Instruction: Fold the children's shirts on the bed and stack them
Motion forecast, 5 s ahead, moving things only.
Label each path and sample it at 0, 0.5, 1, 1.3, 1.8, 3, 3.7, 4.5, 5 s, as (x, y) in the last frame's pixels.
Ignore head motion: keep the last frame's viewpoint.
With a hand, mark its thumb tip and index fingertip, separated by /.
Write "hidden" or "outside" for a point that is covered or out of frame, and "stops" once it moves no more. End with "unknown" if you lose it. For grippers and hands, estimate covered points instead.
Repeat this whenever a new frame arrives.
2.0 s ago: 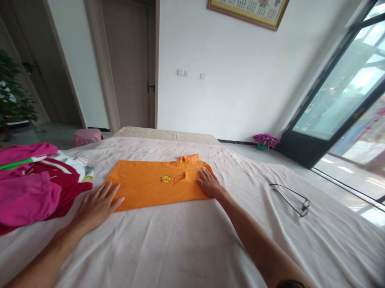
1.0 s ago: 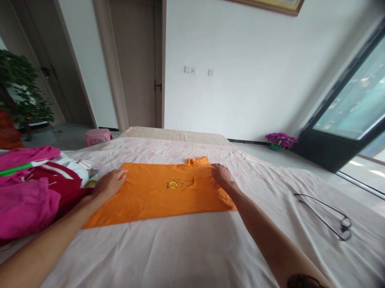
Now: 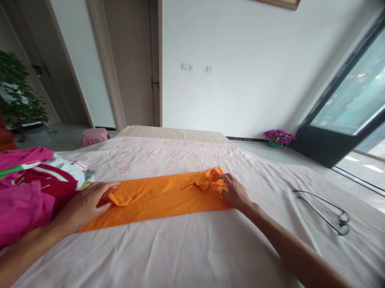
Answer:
left hand: (106, 200)/(115, 187) (105, 195)/(112, 192) (103, 193)/(109, 187) (101, 200)/(109, 194) (96, 207)/(101, 204) (113, 205)/(120, 200) (113, 205)/(119, 200) (102, 212)/(111, 211) (106, 206)/(107, 212)
right hand: (226, 190)/(217, 178) (221, 179)/(215, 177) (226, 195)/(217, 190) (224, 200)/(216, 194) (229, 201)/(222, 194) (228, 176)/(226, 173) (228, 178)/(226, 171) (209, 195)/(204, 194) (212, 199)/(210, 200)

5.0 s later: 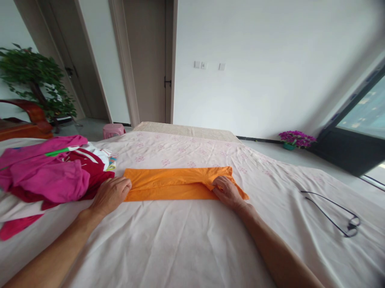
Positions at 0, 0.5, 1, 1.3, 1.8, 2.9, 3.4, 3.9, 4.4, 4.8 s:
left hand: (127, 185)/(127, 190) (158, 185)/(162, 186) (153, 181)/(151, 187) (129, 176)/(125, 176) (131, 178)/(129, 176) (140, 180)/(148, 179) (149, 179)/(147, 169) (144, 177)/(141, 167) (159, 175)/(158, 167) (177, 179)/(176, 172)
right hand: (215, 189)/(214, 190) (209, 190)/(207, 188) (202, 187)/(198, 182) (198, 185)/(197, 185) (196, 182)/(195, 183) (198, 188)/(193, 188) (197, 189)/(193, 190) (214, 180)/(212, 171) (217, 176)/(217, 169) (234, 173)/(230, 174)

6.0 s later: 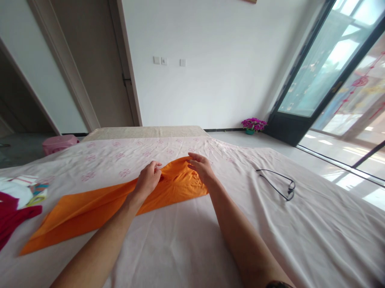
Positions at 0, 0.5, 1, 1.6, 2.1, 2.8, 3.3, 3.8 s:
orange children's shirt: (129, 198) (130, 199) (132, 198) (131, 198) (133, 197) (138, 195) (138, 195) (135, 196)
left hand: (157, 170)/(161, 165) (158, 173)/(161, 171) (163, 185)/(170, 182) (173, 184)/(175, 176) (161, 199)/(162, 183) (65, 216)/(75, 203) (33, 221)/(36, 223) (42, 217)/(45, 215)
right hand: (189, 161)/(189, 154) (190, 159)/(188, 158) (193, 166)/(194, 157) (182, 169)/(179, 160) (187, 172)/(192, 164) stops

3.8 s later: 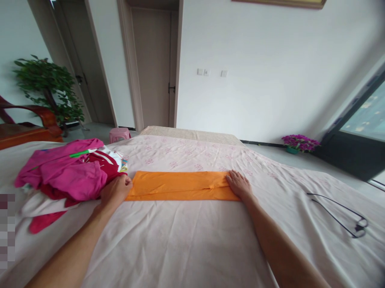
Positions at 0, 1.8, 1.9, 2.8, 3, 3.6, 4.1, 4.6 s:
orange children's shirt: (182, 186) (187, 185) (189, 186) (195, 188) (191, 187) stops
right hand: (228, 177)/(229, 172) (236, 186)/(239, 178) (236, 186)/(239, 178) (237, 185)/(239, 178) (236, 186)/(238, 178) (237, 186)/(239, 178) (237, 186)/(239, 178) (236, 201)/(223, 185)

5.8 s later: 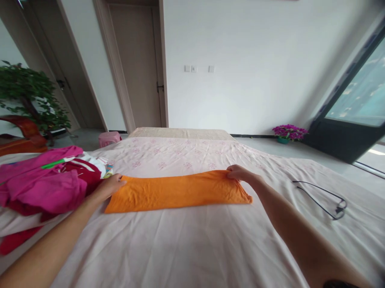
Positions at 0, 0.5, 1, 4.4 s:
right hand: (230, 177)/(227, 177) (199, 192)/(197, 180) (228, 185)/(224, 178) (234, 174)/(234, 175)

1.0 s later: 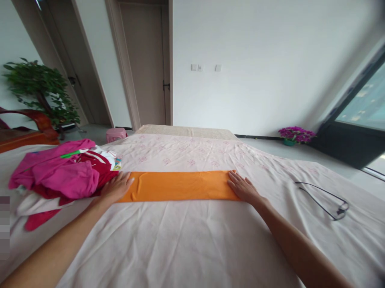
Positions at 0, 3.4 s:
right hand: (230, 183)/(227, 175) (236, 172)/(236, 173)

